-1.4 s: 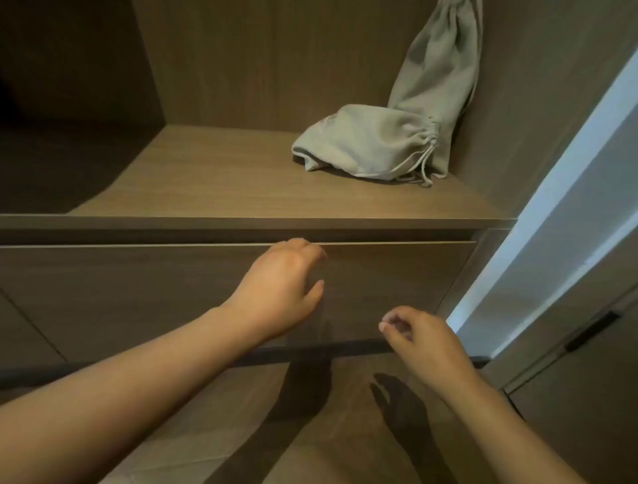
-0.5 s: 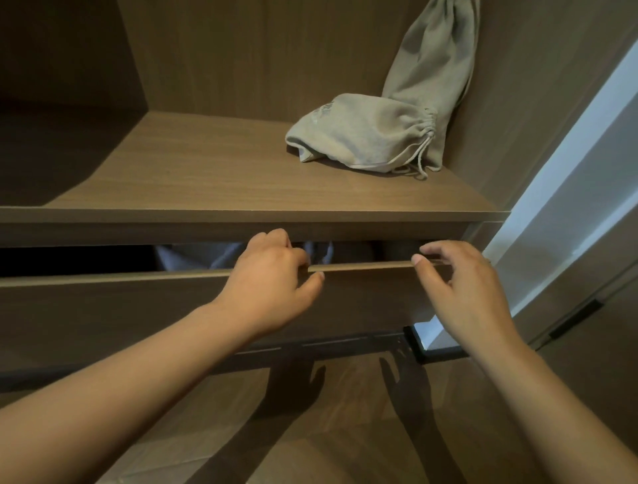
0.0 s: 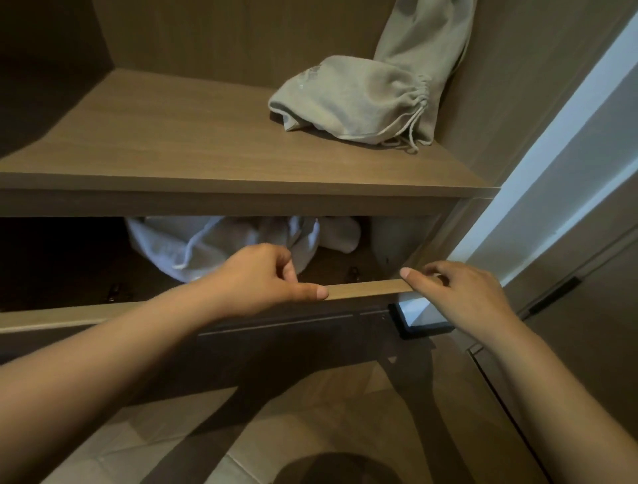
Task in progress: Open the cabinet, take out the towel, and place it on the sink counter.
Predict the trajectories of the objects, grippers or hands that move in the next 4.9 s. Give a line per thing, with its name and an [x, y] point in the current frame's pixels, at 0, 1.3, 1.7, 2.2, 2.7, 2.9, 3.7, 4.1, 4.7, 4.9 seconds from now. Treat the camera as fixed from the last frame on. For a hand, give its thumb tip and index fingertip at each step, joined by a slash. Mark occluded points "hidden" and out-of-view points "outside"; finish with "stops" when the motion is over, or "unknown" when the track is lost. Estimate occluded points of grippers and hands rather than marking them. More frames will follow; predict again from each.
wooden flap cabinet door: [204, 319] [237, 392] [236, 392] [233, 385] stops
white towel: [229, 239] [229, 239] [229, 239] [229, 239] [229, 239] [229, 239] [244, 256] [250, 255] [246, 256] [260, 259]
left hand: [328, 289]/[296, 286] [312, 403]/[315, 351] [302, 407]/[307, 352] [259, 366]/[261, 328] [209, 303]/[195, 255] [210, 295]/[190, 245] [253, 327]/[261, 291] [219, 273]/[173, 238] [206, 257]/[165, 222] [226, 285]/[206, 253]
right hand: [403, 265]/[417, 273] [401, 380]/[414, 388] [396, 383]/[412, 389] [314, 338]/[319, 316] [275, 342]/[284, 304] [277, 343]/[286, 304] [311, 302]/[319, 284] [300, 285]/[315, 268] [270, 271]/[286, 256] [296, 256]/[310, 253]

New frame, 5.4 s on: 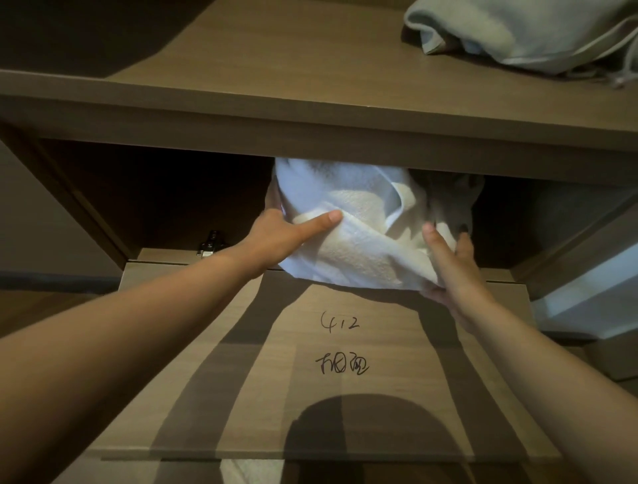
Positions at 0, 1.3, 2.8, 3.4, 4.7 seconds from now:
white towel: [369, 225] [368, 256] [352, 288] [351, 290] hidden
left hand: [338, 216]/[307, 195] [336, 189]/[319, 217] [344, 309]/[310, 249] [343, 293]/[316, 249] unknown
right hand: [426, 223]/[448, 224] [428, 215]/[448, 238] [420, 254]/[437, 250] [393, 238]/[397, 241] unknown

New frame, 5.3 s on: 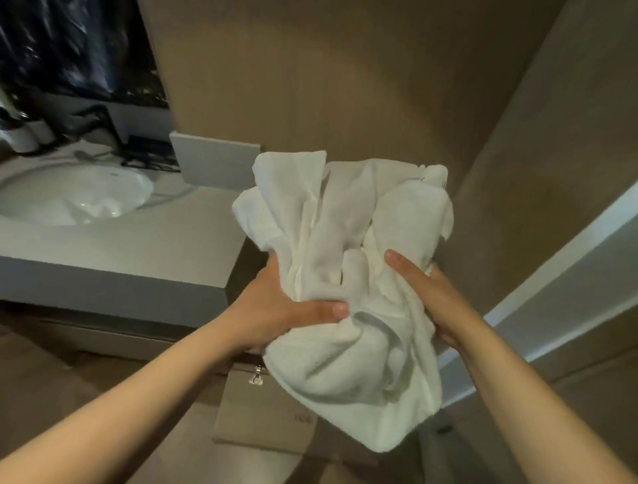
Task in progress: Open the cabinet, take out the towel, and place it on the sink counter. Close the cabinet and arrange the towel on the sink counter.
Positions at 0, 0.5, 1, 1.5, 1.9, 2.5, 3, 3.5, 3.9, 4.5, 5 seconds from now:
white towel: [349, 289] [227, 257] [175, 225] [197, 228] [205, 222] [207, 212] [207, 212] [207, 212] hidden hidden hidden
left hand: [351, 317]/[318, 223] [136, 248]/[116, 175] unknown
right hand: [393, 254]/[394, 239] [199, 187]/[236, 177] [101, 142]/[149, 150] [148, 165]/[186, 178] [180, 172]/[216, 192] [190, 235]/[211, 232] [251, 405]/[276, 398] outside outside outside/[446, 483] [415, 469]/[417, 455]

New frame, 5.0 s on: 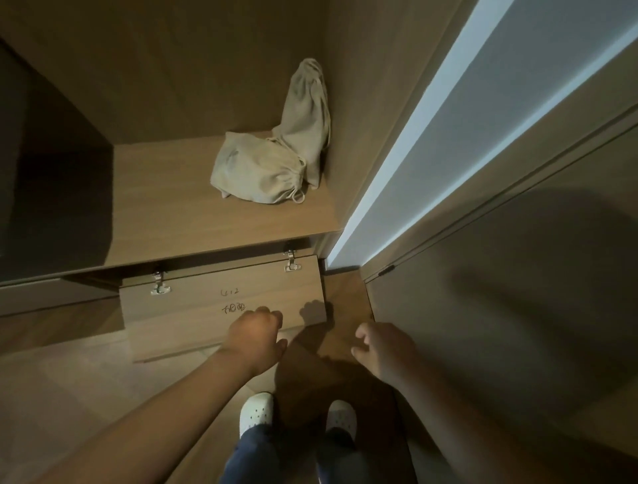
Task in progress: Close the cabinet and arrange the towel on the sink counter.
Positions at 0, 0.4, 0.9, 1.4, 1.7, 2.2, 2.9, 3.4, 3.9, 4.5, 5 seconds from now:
wooden flap cabinet door: [225, 306] [225, 306] [225, 306] [227, 305] [227, 306] [226, 307] [225, 306] [224, 302] [220, 283] [212, 268] [212, 268]
left hand: [288, 337]/[279, 323] [295, 325]/[288, 305] [291, 314]/[288, 295] [290, 323]/[286, 304] [290, 326]/[285, 307] [294, 337]/[290, 308] [290, 330]/[293, 307] [287, 306]/[287, 293] [283, 271]/[267, 240] [277, 259]/[264, 235] [264, 251]/[258, 230]
right hand: [348, 346]/[351, 327] [329, 324]/[331, 319] [320, 310]/[323, 304] [317, 319]/[321, 307] [315, 322]/[320, 316] [318, 319]/[323, 320] [322, 316]/[327, 315] [325, 298]/[328, 281] [323, 260]/[329, 240] [318, 243]/[323, 226] [315, 239]/[324, 225]

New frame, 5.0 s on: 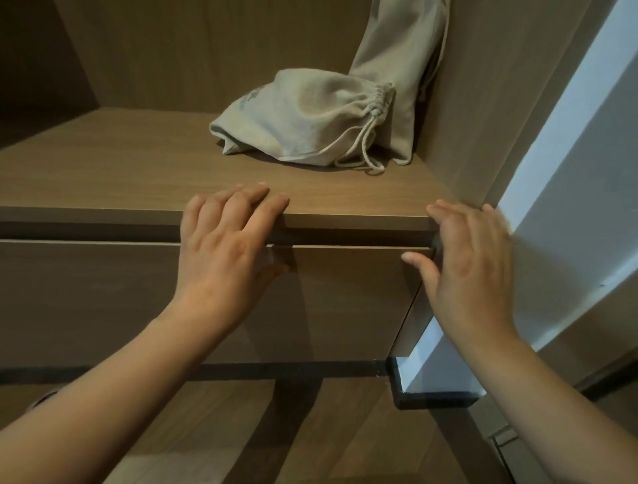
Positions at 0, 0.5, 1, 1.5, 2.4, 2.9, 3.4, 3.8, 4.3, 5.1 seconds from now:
left hand: [279, 267]/[275, 195] [276, 271]/[275, 201] outside unknown
right hand: [406, 253]/[433, 212] [412, 256]/[435, 220] outside unknown

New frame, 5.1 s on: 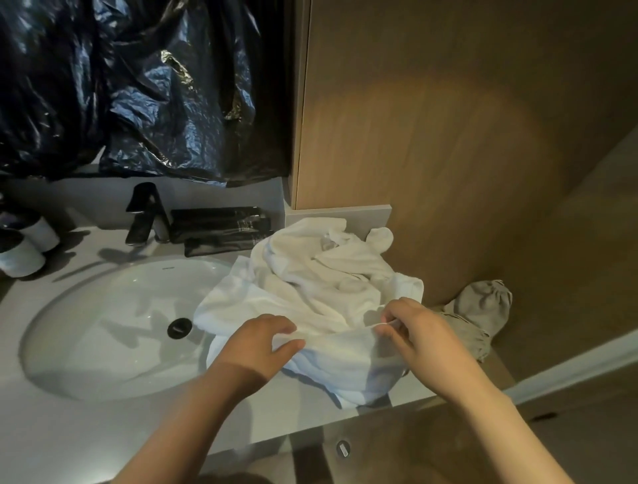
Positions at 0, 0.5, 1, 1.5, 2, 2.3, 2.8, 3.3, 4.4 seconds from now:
white towel: [317, 307] [318, 313] [316, 313] [330, 309] [337, 305] [337, 300] [344, 251] [337, 337] [309, 327]
left hand: [300, 336]/[295, 323] [296, 345]/[288, 326] [290, 353]/[285, 359] [288, 277]/[285, 288] [286, 251]/[277, 230] [296, 246]/[288, 229] [283, 114]/[277, 145] [325, 263]/[314, 276] [330, 317]/[317, 288]
right hand: [377, 324]/[383, 332] [374, 334]/[380, 342] [374, 354]/[369, 332] [392, 243]/[390, 254] [374, 116]/[380, 139] [374, 104]/[377, 126] outside [421, 233]/[432, 205] [378, 290]/[392, 305]

